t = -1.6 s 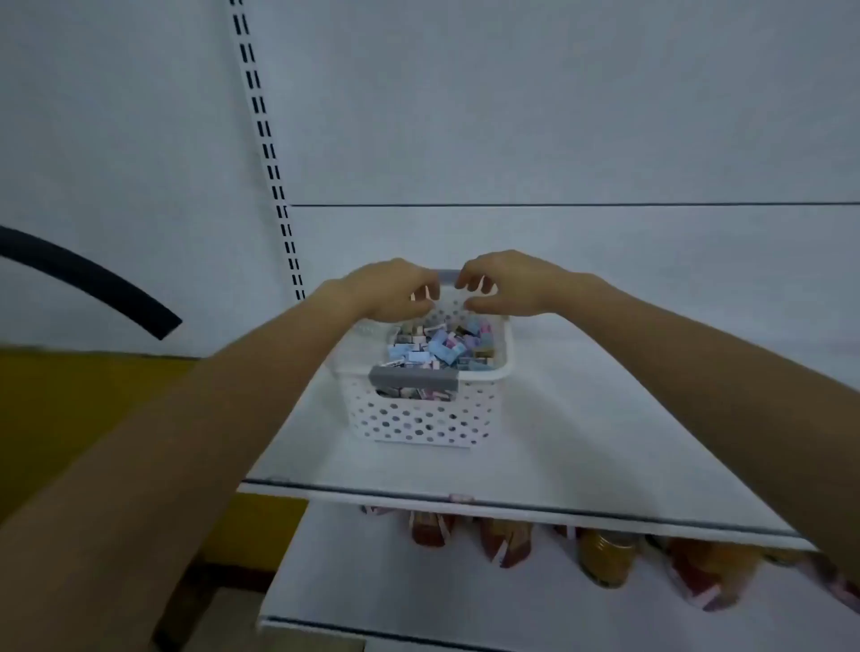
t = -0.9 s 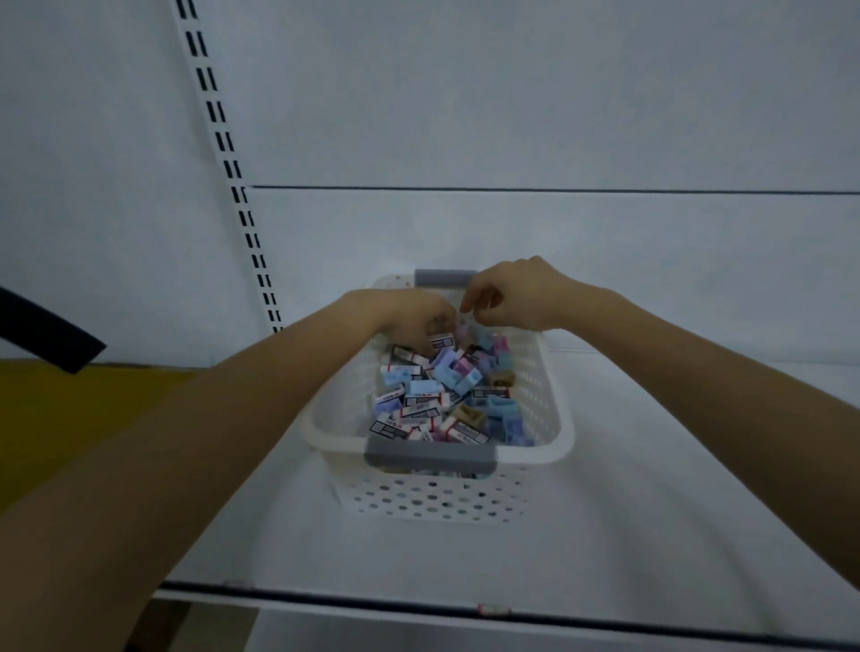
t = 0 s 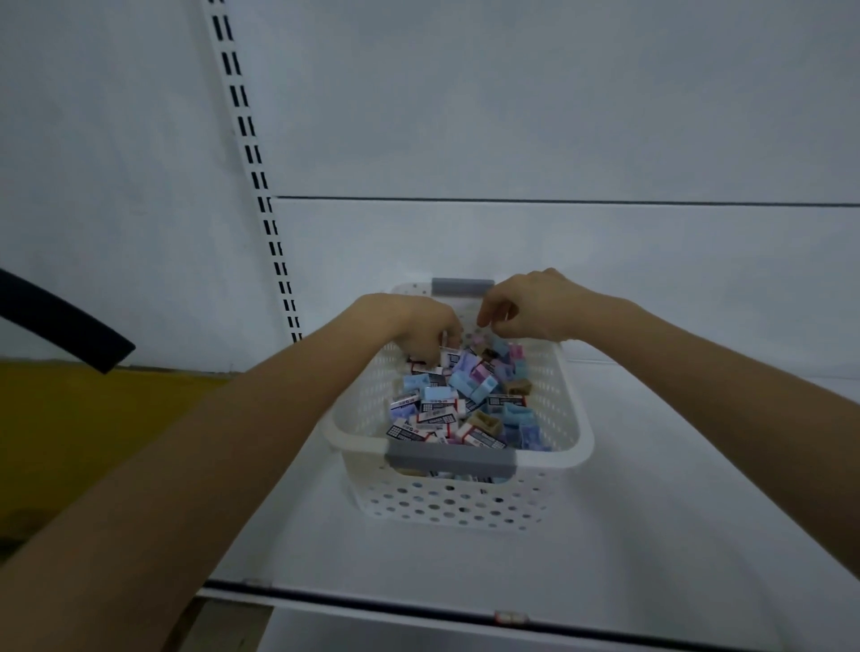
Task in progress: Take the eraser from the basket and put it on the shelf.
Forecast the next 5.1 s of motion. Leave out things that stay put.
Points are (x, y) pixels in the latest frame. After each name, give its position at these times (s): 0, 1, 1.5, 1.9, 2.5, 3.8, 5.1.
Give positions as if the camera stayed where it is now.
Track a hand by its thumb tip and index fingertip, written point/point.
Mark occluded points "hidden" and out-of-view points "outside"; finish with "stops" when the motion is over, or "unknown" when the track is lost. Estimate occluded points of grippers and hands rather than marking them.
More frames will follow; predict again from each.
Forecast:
white sleeved erasers: (450, 358) (438, 284) (424, 262) (475, 227) outside outside hidden
white sleeved erasers: (423, 368) (420, 364) (435, 343) (528, 292) outside outside hidden
left hand: (437, 358)/(455, 345) (428, 288)/(436, 272) (417, 269)/(421, 252) (467, 230)/(474, 215) outside outside (674, 265)/(631, 259)
right hand: (487, 326)/(477, 321) (426, 374)/(421, 351) (442, 354)/(421, 328) (530, 313)/(513, 287) outside outside (709, 388)/(652, 382)

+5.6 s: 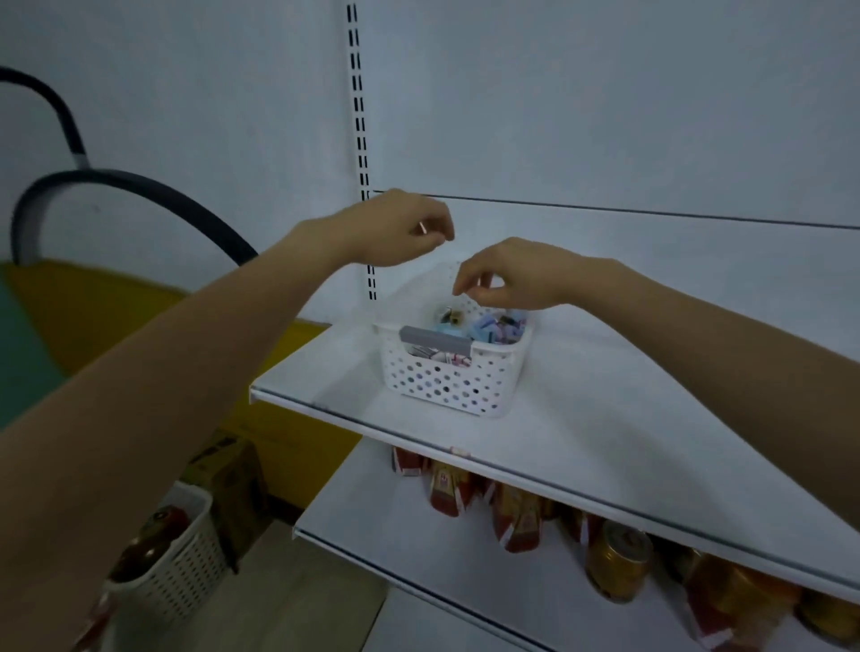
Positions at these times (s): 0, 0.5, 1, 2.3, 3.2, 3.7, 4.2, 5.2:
white sleeved erasers: hidden hidden hidden hidden hidden (464, 270) (468, 267) (464, 252)
white sleeved erasers: hidden hidden hidden hidden (484, 325) (484, 325) (472, 322) (449, 317)
left hand: (442, 233)/(448, 236) (453, 280)/(466, 276) (445, 326)/(461, 312) (477, 326)/(495, 320) (477, 324)/(492, 320) (463, 276)/(476, 268) (469, 274)/(478, 267) (466, 258)/(475, 252)
right hand: (472, 290)/(455, 295) (489, 279)/(475, 282) (492, 291)/(481, 293) (504, 267)/(494, 266) (500, 274)/(493, 273) (487, 308)/(482, 304) (476, 312)/(465, 313) (450, 333)/(442, 323)

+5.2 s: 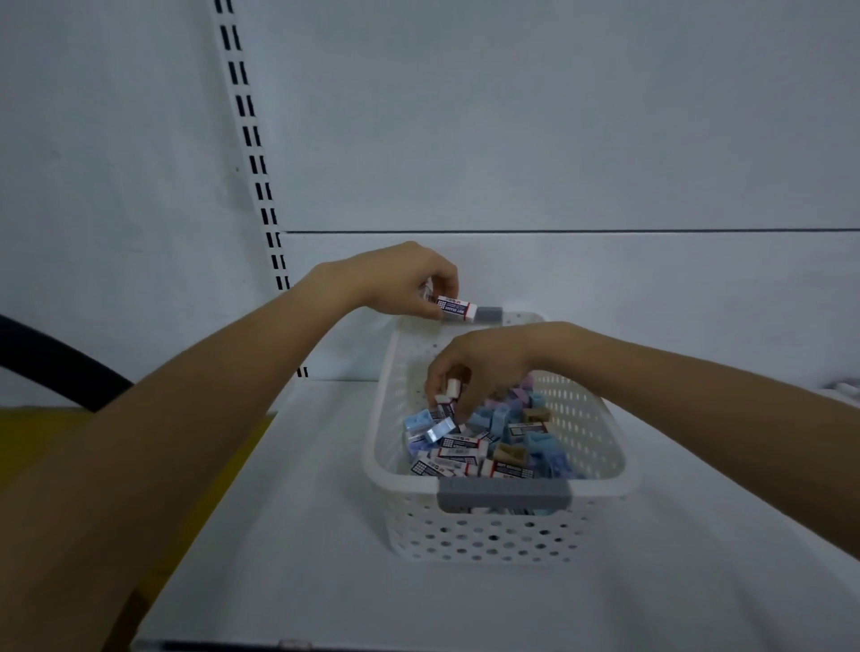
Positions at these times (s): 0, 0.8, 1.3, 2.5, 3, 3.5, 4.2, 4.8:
white sleeved erasers: (454, 308) (659, 290) outside outside outside hidden hidden hidden
white sleeved erasers: (449, 401) (748, 303) outside outside outside hidden hidden hidden
left hand: (448, 311)/(454, 300) (631, 291)/(643, 276) outside outside outside (818, 280)/(764, 280) (474, 339)/(472, 330) (438, 413)/(445, 401)
right hand: (451, 421)/(432, 405) (742, 325)/(726, 301) outside outside outside (847, 374)/(787, 361) (530, 369)/(498, 355) (481, 378)/(465, 370)

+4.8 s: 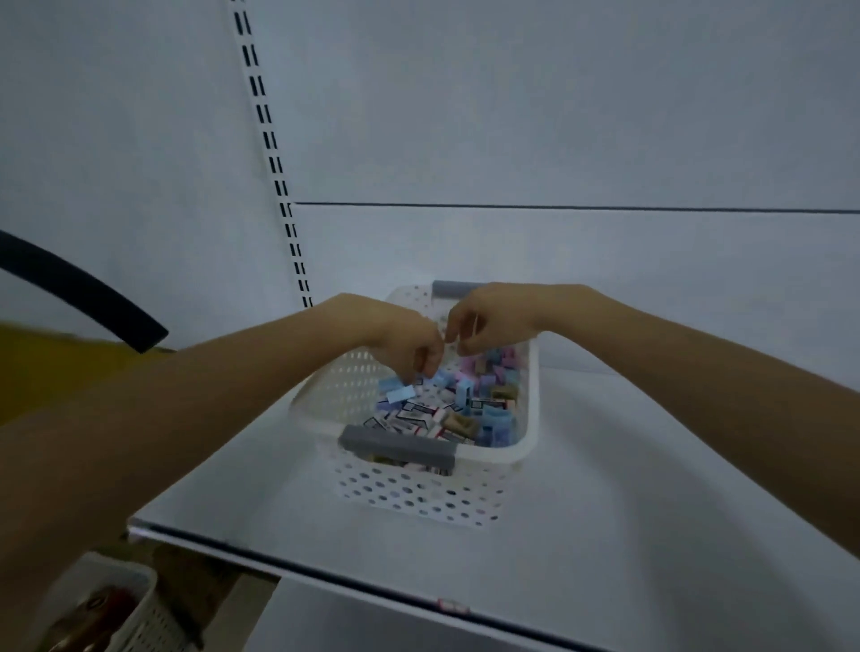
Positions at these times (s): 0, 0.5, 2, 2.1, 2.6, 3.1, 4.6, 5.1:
white sleeved erasers: hidden (428, 388) (431, 313) (432, 313) (433, 309) (433, 305) (401, 258) (622, 265)
white sleeved erasers: hidden hidden (440, 387) (440, 387) (441, 373) (432, 379) (433, 337) (772, 323)
left hand: (415, 379)/(427, 371) (419, 394)/(440, 376) (434, 322)/(445, 300) (435, 320)/(446, 299) (436, 317)/(445, 294) (436, 312)/(443, 289) (399, 266)/(418, 252) (607, 272)/(637, 267)
right hand: (455, 351)/(446, 342) (467, 387)/(458, 373) (442, 393)/(417, 371) (460, 402)/(428, 368) (436, 387)/(448, 372) (435, 391)/(418, 367) (436, 355)/(426, 312) (781, 359)/(732, 307)

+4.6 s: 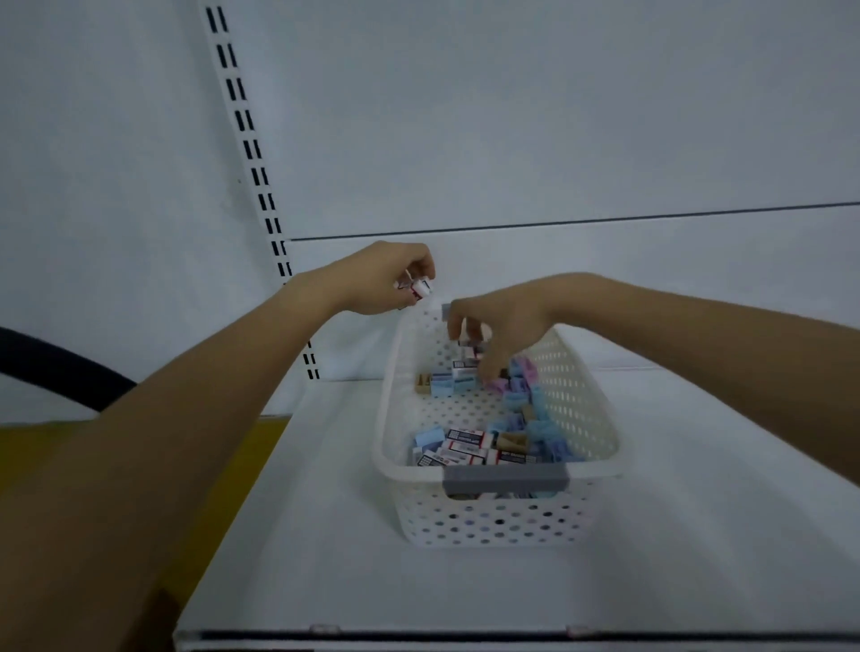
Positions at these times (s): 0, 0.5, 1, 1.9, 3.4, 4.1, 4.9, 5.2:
white sleeved erasers: (417, 285) (640, 270) outside outside hidden hidden hidden hidden
white sleeved erasers: (468, 360) (781, 306) outside outside hidden hidden hidden hidden
left hand: (417, 294)/(432, 277) (628, 278)/(653, 270) outside outside/(853, 364) (703, 320)/(581, 324) (471, 358)/(468, 344) (468, 446)/(472, 420) (473, 435)/(494, 394)
right hand: (477, 378)/(451, 336) (793, 335)/(742, 296) outside outside (754, 387)/(685, 358) (492, 350)/(466, 344) (465, 348)/(453, 340) (469, 344)/(459, 336)

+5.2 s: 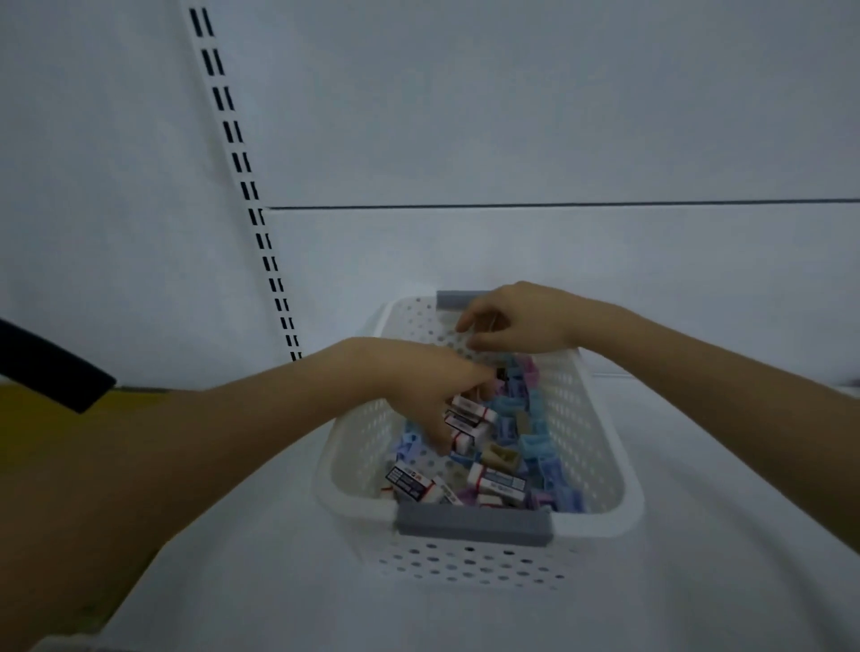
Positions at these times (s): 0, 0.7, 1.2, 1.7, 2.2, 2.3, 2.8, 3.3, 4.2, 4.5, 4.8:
white sleeved erasers: (464, 423) (431, 330) (446, 330) (446, 324) (446, 326) (447, 324) (449, 322) (528, 245) outside outside outside
white sleeved erasers: hidden (465, 420) (462, 410) (482, 458) (478, 439) (479, 442) (481, 438) (660, 295) outside outside outside
left hand: (457, 445)/(488, 398) (430, 351)/(448, 315) (443, 350)/(458, 315) (449, 345)/(459, 309) (448, 346)/(459, 310) (450, 346)/(460, 310) (451, 346)/(461, 306) (528, 277)/(538, 234) outside outside outside
right hand: (464, 339)/(454, 329) (485, 375)/(472, 368) (464, 430)/(449, 407) (476, 484)/(443, 463) (474, 458)/(433, 428) (478, 457)/(438, 427) (478, 461)/(453, 431) (651, 312)/(618, 300) outside outside outside

